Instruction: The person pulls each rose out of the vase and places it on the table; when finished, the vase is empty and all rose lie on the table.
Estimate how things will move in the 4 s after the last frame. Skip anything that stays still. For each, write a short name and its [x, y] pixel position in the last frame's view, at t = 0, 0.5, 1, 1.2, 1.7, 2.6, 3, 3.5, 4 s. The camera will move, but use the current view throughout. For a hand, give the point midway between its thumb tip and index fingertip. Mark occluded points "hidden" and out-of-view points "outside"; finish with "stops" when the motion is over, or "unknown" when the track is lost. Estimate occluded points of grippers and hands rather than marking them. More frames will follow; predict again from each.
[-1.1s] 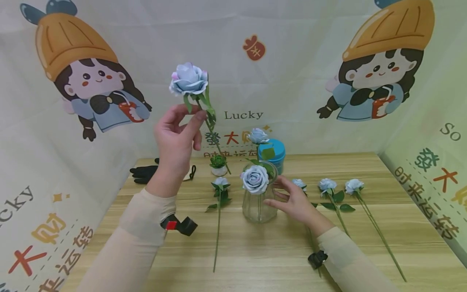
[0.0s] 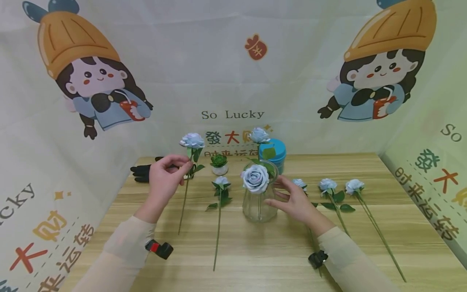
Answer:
light blue rose: [193, 142] [192, 168] [193, 183] stops
left hand: [189, 161] [186, 182] [189, 194] [189, 197] [188, 195] [234, 175] [242, 165] [246, 151] [252, 152]

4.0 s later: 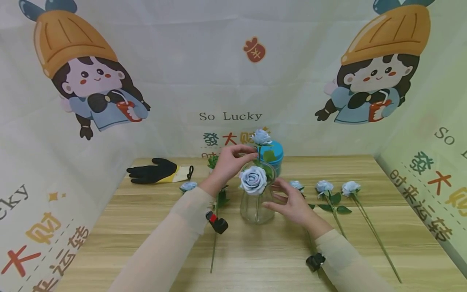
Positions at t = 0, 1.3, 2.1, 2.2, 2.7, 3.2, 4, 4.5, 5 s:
light blue rose: [261, 138] [258, 140] [257, 134] [257, 134] [254, 130] [243, 118] [223, 91] [199, 82] [171, 89]
left hand: [250, 153] [249, 158] [248, 153] [248, 153] [246, 149] [239, 139] [225, 117] [207, 114] [181, 119]

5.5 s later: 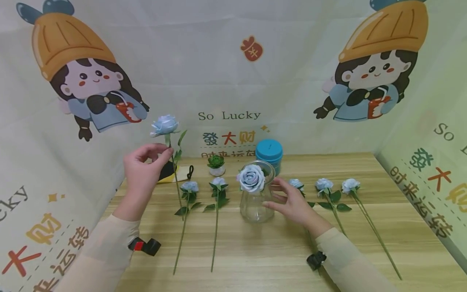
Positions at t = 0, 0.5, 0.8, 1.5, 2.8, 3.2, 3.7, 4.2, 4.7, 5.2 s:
light blue rose: [165, 126] [156, 164] [158, 178] [164, 192] [172, 192] stops
light blue rose: [251, 178] [251, 178] [251, 178] [251, 178] [251, 178] [251, 178] [251, 178] [265, 176] [283, 164] [288, 163]
left hand: [170, 149] [158, 180] [157, 191] [161, 203] [177, 185] [209, 177] [239, 176] [250, 179] [262, 175] [268, 172]

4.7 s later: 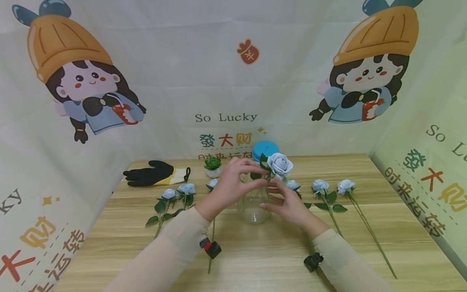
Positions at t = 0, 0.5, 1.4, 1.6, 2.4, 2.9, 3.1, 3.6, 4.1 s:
light blue rose: [279, 165] [284, 164] [276, 142] [267, 132] [216, 86] [171, 85] [163, 106] [140, 150] [133, 183]
left hand: [259, 176] [264, 174] [259, 159] [254, 152] [216, 116] [175, 117] [163, 132] [140, 168] [133, 196]

